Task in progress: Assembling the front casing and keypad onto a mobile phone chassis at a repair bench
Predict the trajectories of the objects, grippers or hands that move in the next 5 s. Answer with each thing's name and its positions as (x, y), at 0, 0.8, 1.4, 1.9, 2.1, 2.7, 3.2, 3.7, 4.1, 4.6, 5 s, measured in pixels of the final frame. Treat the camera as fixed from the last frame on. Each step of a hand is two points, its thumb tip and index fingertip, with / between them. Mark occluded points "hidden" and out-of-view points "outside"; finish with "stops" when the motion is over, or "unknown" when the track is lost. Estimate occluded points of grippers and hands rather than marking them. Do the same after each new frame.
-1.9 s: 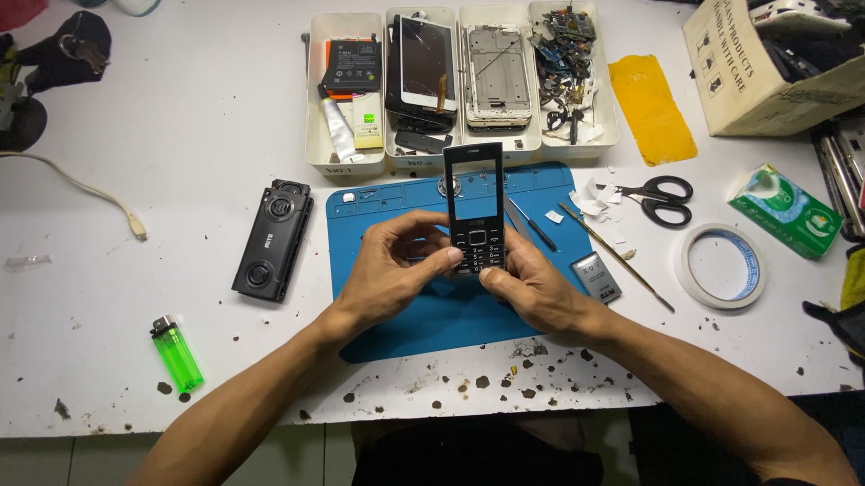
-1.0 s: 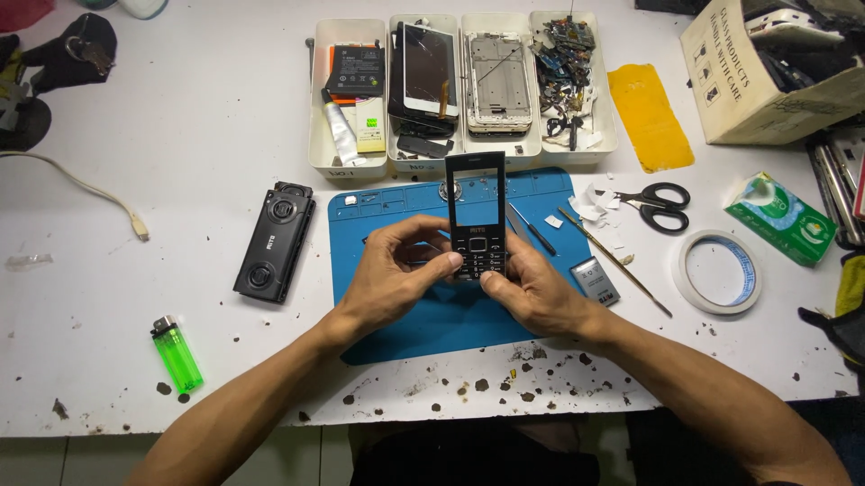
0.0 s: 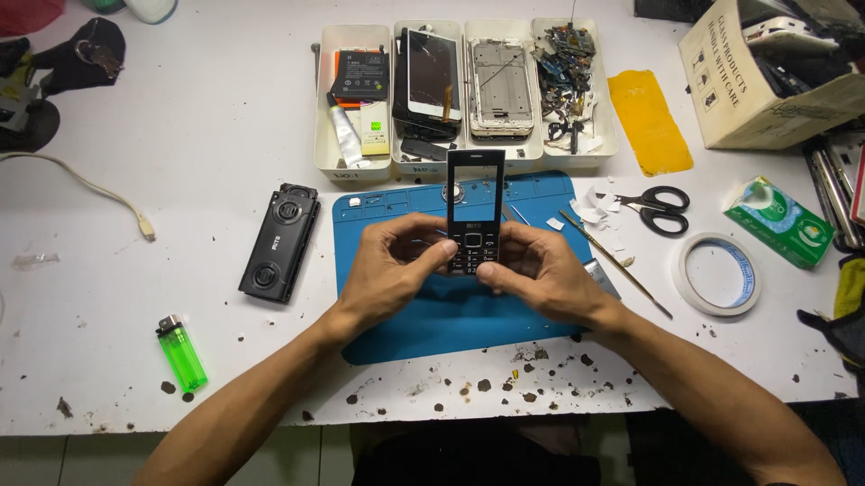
left hand: (452, 244)/(457, 225) (459, 252)/(463, 232) (458, 252)/(463, 230) (455, 247)/(459, 227) (455, 249)/(460, 229) (457, 254)/(456, 228) (457, 254)/(462, 230) (462, 254)/(463, 229) stops
right hand: (478, 271)/(473, 253) (471, 279)/(463, 253) (471, 280)/(463, 251) (478, 279)/(470, 243) (476, 279)/(473, 244) (484, 262)/(470, 248) (486, 253)/(472, 250) (479, 276)/(472, 247) (475, 287)/(469, 250) (489, 280)/(470, 253) (482, 281)/(469, 251)

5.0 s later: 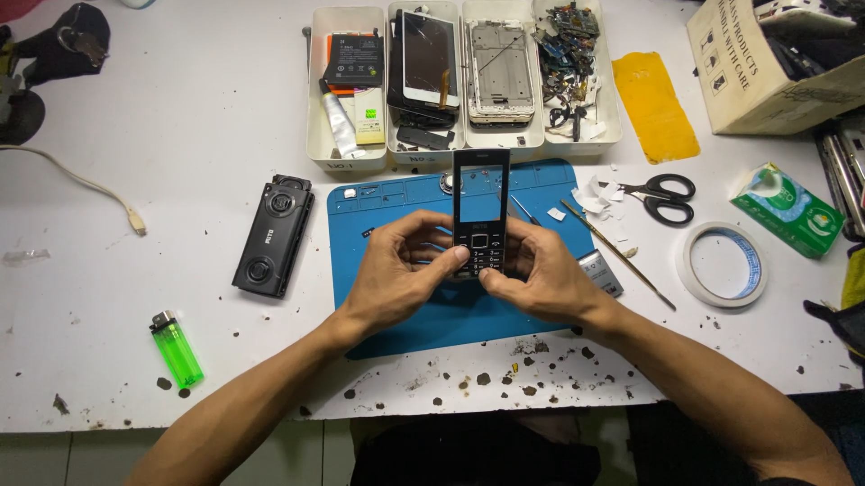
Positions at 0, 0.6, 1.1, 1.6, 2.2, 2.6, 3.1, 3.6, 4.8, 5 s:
black phone front casing with keypad: (480, 216) (477, 209) (473, 202) (474, 202) (469, 221) (463, 234) (459, 244) (458, 250) (473, 215) (469, 211)
left hand: (463, 249)/(464, 222) (460, 263)/(458, 214) (446, 252)/(452, 212) (451, 237)/(457, 228) (454, 233)/(458, 216) (442, 234)/(439, 176) (432, 225)/(435, 173) (425, 209)/(424, 170) (458, 257)/(462, 223) (456, 254)/(460, 218)
right hand: (480, 274)/(467, 244) (478, 267)/(467, 238) (492, 246)/(470, 226) (490, 247)/(477, 238) (487, 241)/(489, 268) (484, 255)/(486, 279) (480, 267)/(485, 289) (482, 269)/(480, 288) (470, 275)/(466, 243) (473, 271)/(465, 237)

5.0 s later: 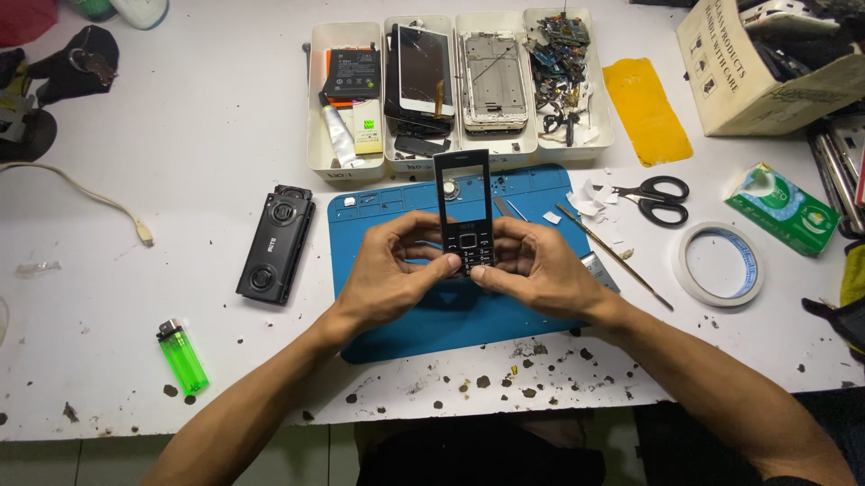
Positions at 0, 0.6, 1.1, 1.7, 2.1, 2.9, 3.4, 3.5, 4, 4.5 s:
black phone front casing with keypad: (465, 216) (461, 210) (460, 215) (464, 238) (457, 261) stops
left hand: (453, 258)/(456, 223) (448, 258)/(452, 217) (439, 251)/(450, 230) (412, 231)/(419, 215) (369, 192)/(357, 215) (355, 240)/(372, 225) (382, 262)/(396, 256) (386, 263)/(393, 259) (390, 261)/(385, 258) (434, 254)/(440, 254)
right hand: (470, 275)/(461, 242) (484, 265)/(470, 239) (486, 289)/(497, 159) (477, 310)/(453, 175) (476, 325)/(434, 200) (464, 258)/(438, 177) (450, 136)/(458, 131) (450, 129)/(461, 128) (477, 215)/(470, 207) (482, 264)/(468, 246)

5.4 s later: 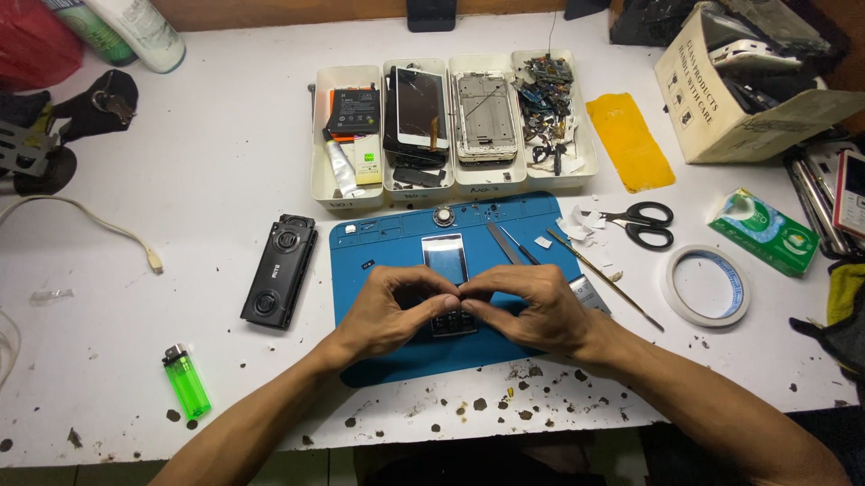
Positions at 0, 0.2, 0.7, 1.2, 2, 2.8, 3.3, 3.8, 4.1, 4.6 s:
small black keypad key piece: (459, 296) (459, 297) (457, 298) (457, 291) (456, 292) (468, 287) (470, 288) (473, 288) (477, 281) (483, 283)
left hand: (457, 295)/(464, 292) (456, 295)/(461, 292) (457, 298)/(462, 290) (452, 297)/(458, 275) (453, 296)/(455, 277) (444, 350)/(458, 265) (449, 341)/(460, 258) (448, 334)/(458, 255) (443, 339)/(468, 289) (443, 338)/(453, 326)
right hand: (467, 299)/(455, 296) (468, 299)/(456, 298) (471, 300)/(458, 303) (470, 298)/(456, 297) (464, 302)/(456, 301) (481, 285)/(473, 287) (479, 288)/(473, 289) (484, 289)/(478, 289) (488, 284)/(480, 280) (492, 286)/(492, 281)

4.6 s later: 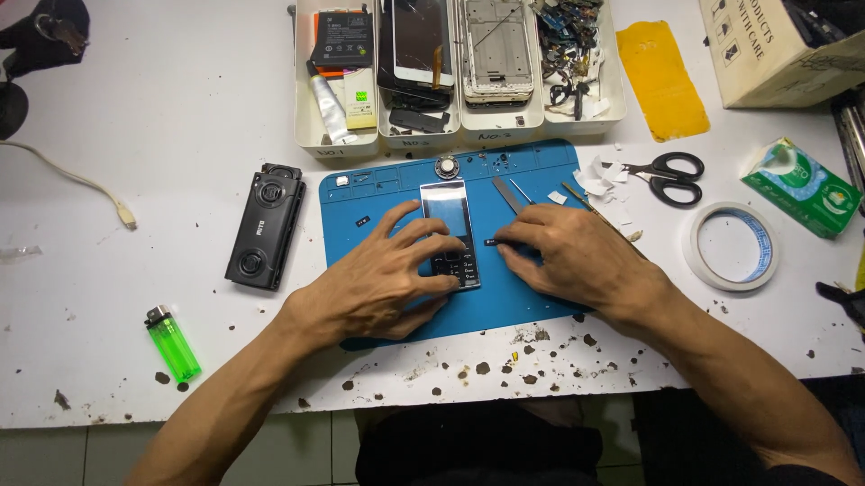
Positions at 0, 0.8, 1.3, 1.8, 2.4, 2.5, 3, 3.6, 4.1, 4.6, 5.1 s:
left hand: (445, 300)/(457, 287) (441, 300)/(449, 293) (445, 300)/(450, 290) (431, 295)/(428, 291) (426, 294)/(432, 284) (426, 290)/(433, 282) (434, 281)/(427, 285) (431, 283)/(429, 289) (438, 287)/(434, 289) (429, 272)/(430, 276) (437, 288)/(446, 279)
right hand: (501, 245)/(500, 239) (481, 290)/(474, 288) (462, 313)/(473, 295) (461, 322)/(464, 291) (461, 310)/(458, 281) (466, 305)/(460, 278) (470, 298)/(463, 279) (464, 308)/(455, 286) (464, 315)/(456, 289) (486, 256)/(478, 251) (471, 287)/(461, 284)

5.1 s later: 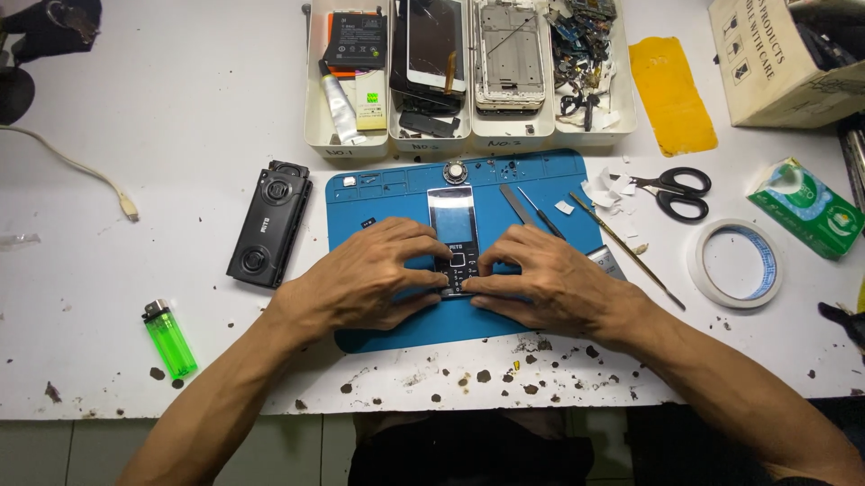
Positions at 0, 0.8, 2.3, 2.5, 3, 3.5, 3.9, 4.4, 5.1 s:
left hand: (441, 294)/(451, 285) (440, 294)/(444, 285) (438, 295)/(440, 285) (439, 295)/(439, 285) (440, 296)/(437, 286) (439, 295)/(439, 285) (440, 295)/(437, 289) (438, 293)/(434, 293) (434, 298)/(452, 301)
right hand: (476, 294)/(466, 291) (485, 289)/(483, 285) (500, 261)/(494, 253) (498, 272)/(494, 268) (492, 280)/(482, 281) (492, 286)/(479, 286) (486, 286)/(474, 288) (484, 289)/(474, 291) (482, 285)/(469, 282)

